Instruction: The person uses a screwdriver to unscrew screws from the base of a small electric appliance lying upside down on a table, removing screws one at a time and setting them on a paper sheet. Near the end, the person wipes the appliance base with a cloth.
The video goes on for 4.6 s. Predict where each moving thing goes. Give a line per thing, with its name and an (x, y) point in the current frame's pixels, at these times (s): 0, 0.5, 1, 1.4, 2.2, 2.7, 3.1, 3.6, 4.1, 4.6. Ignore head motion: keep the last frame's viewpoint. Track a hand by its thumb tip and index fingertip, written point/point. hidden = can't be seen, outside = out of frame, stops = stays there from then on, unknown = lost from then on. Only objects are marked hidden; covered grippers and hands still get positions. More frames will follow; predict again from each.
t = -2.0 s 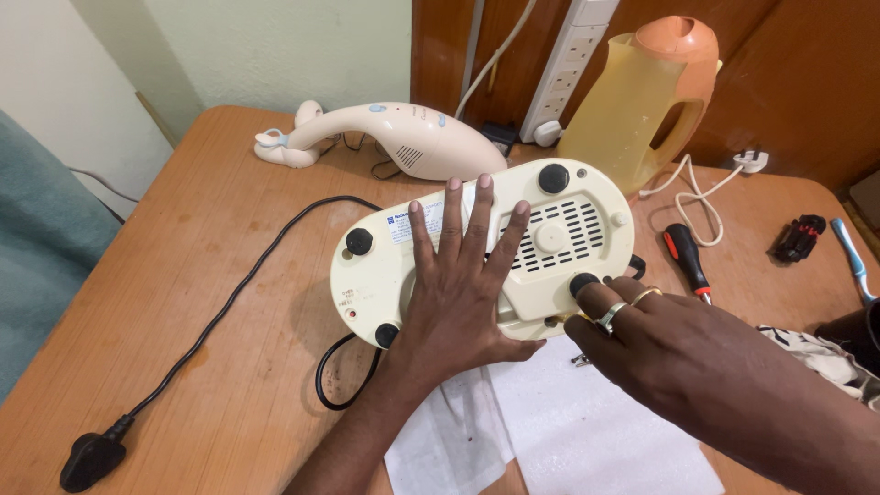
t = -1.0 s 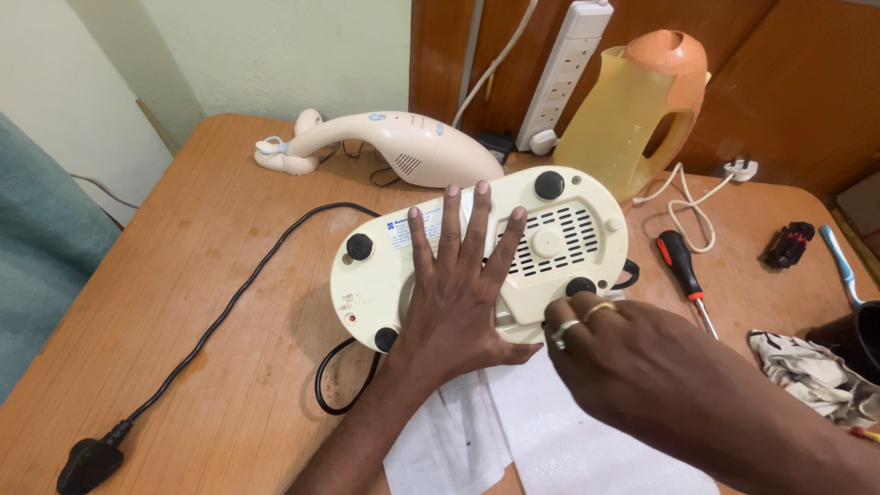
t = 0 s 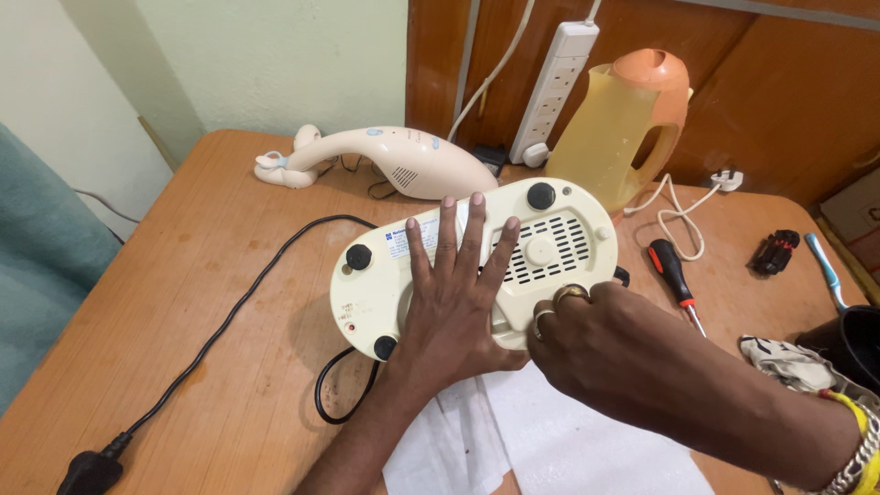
left hand: (526, 356)/(509, 219) (524, 356)/(506, 222) (544, 360)/(510, 216) (530, 353)/(507, 217) (525, 353)/(502, 216) (534, 352)/(504, 213) (525, 352)/(501, 215) (527, 363)/(501, 202) (480, 299)/(481, 185) (483, 294)/(480, 180)
right hand: (582, 349)/(586, 335) (576, 346)/(541, 314) (565, 360)/(553, 340) (567, 353)/(555, 331) (564, 342)/(533, 314) (557, 341)/(540, 321) (562, 338)/(542, 318) (552, 344)/(534, 322) (557, 354)/(557, 341) (572, 348)/(538, 326)

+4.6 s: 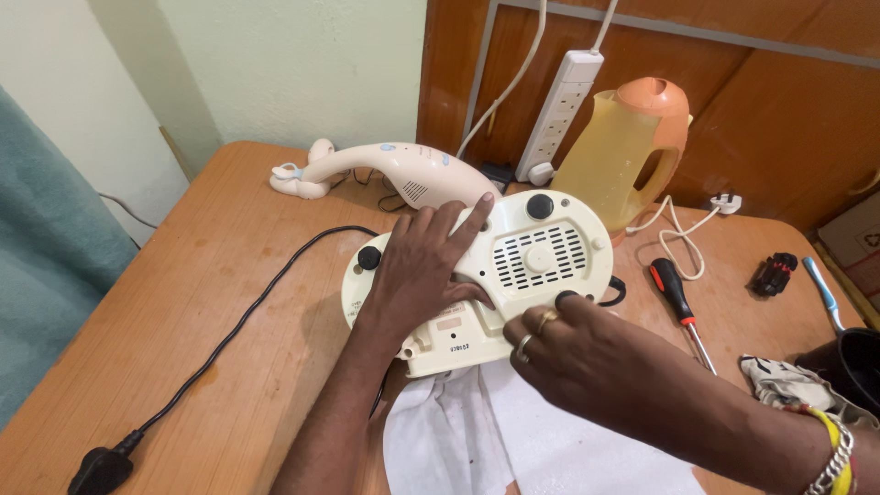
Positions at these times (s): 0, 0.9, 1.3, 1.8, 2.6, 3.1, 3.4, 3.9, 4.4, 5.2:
left hand: (486, 307)/(486, 196) (489, 304)/(487, 196) (490, 308)/(488, 196) (490, 308)/(488, 196) (493, 308)/(488, 197) (492, 307)/(488, 197) (491, 308)/(485, 195) (493, 306)/(487, 196) (488, 302)/(488, 196) (483, 314)/(463, 220)
right hand: (574, 362)/(541, 339) (555, 359)/(531, 332) (560, 348)/(531, 316) (562, 354)/(547, 336) (569, 362)/(572, 349) (568, 354)/(580, 352) (570, 356)/(521, 324) (566, 360)/(561, 352) (592, 372)/(569, 348) (612, 398)/(609, 382)

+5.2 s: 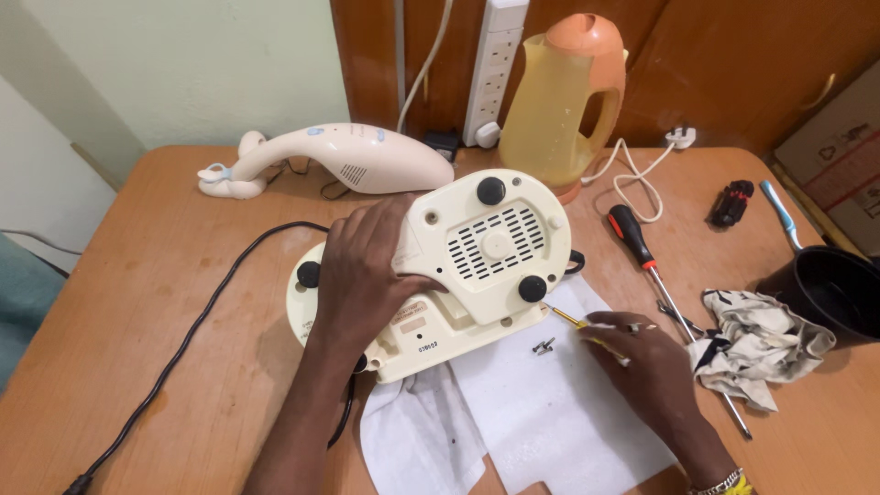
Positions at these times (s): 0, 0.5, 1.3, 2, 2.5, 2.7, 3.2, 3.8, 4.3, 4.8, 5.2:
cream electric appliance: (432, 275) (453, 289) (447, 276) (455, 248) (448, 233) (446, 232) (448, 230) (458, 279) (464, 295) stops
small yellow screwdriver: (584, 331) (581, 332) (574, 335) (574, 335) (574, 335) (574, 335) (574, 335) (571, 340) (598, 276) (516, 249) (505, 248)
small metal screw: (547, 344) (550, 336) (472, 225) (462, 179) (454, 161) (452, 161) hidden hidden hidden hidden hidden
left hand: (447, 288)/(410, 197) (464, 300)/(441, 211) (462, 282)/(431, 203) (472, 248)/(446, 164) (460, 230)/(440, 155) (458, 229)/(437, 152) (459, 229)/(433, 152) (467, 292)/(450, 198) (468, 307)/(456, 226) stops
right hand: (588, 347)/(584, 332) (566, 345)/(559, 332) (486, 225)/(480, 213) (476, 176)/(467, 167) (463, 157)/(455, 149) (461, 159)/(452, 151) (557, 162)/(534, 148) (580, 358)/(578, 338) (633, 296)/(624, 265) (559, 295)/(525, 243) (549, 281)/(508, 243)

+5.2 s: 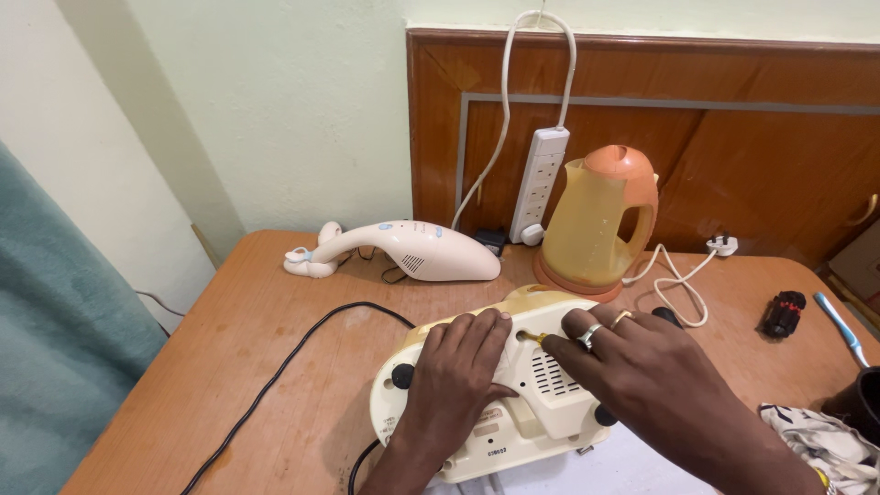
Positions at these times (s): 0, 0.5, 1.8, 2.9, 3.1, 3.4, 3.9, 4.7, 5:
left hand: (514, 399)/(505, 317) (514, 398)/(505, 316) (513, 388)/(504, 308) (514, 380)/(499, 307) (515, 385)/(503, 310) (514, 386)/(502, 308) (518, 388)/(505, 310) stops
right hand: (590, 378)/(548, 335) (570, 377)/(542, 342) (553, 349)/(552, 327) (526, 343)/(514, 321) (538, 330)/(541, 311) (549, 336)/(561, 330) (556, 327)/(564, 326) (561, 332)/(571, 320) (544, 334)/(541, 314)

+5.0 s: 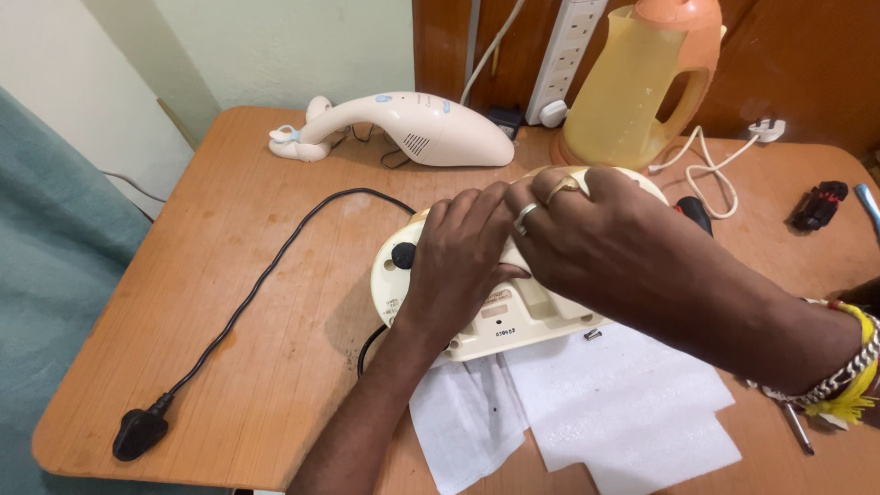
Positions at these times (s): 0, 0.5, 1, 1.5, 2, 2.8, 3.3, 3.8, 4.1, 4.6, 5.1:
right hand: (565, 224)/(563, 201) (574, 229)/(578, 208) (585, 229)/(601, 221) (587, 230)/(603, 220) (592, 226)/(591, 207) (571, 221)/(580, 203) (575, 220)/(583, 208) (577, 224)/(576, 203) (572, 225)/(545, 193) (570, 225)/(536, 182) (578, 222)/(586, 217)

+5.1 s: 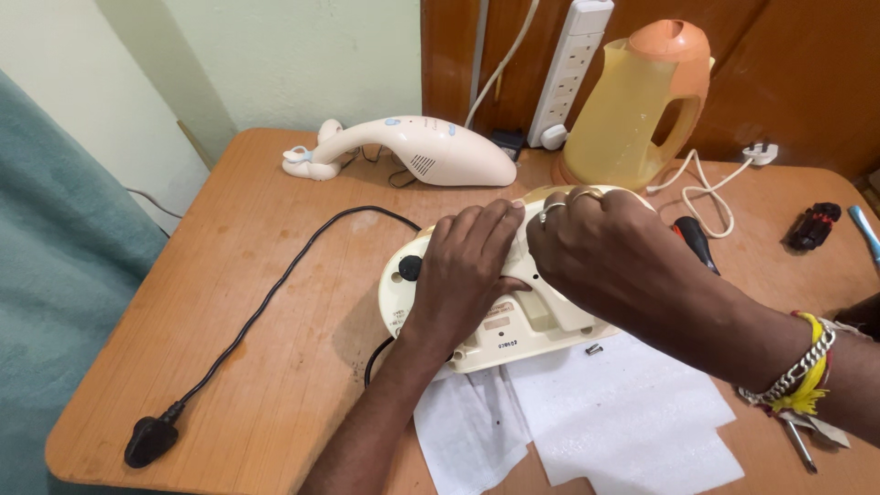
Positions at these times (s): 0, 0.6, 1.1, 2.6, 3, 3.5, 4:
small metal screw: (594, 351) (594, 351) (594, 351) (574, 380) (565, 371) (572, 377) (572, 377)
left hand: (525, 291)/(519, 205) (529, 295)/(518, 204) (521, 293)/(513, 207) (525, 296)/(517, 211) (534, 290)/(525, 205) (530, 285)/(516, 214) (492, 255)/(505, 206)
right hand: (578, 239)/(586, 234) (569, 256)/(567, 241) (570, 249)/(570, 242) (579, 391)/(581, 375) (584, 392)/(567, 370) (539, 280)/(544, 192) (517, 285)/(505, 186)

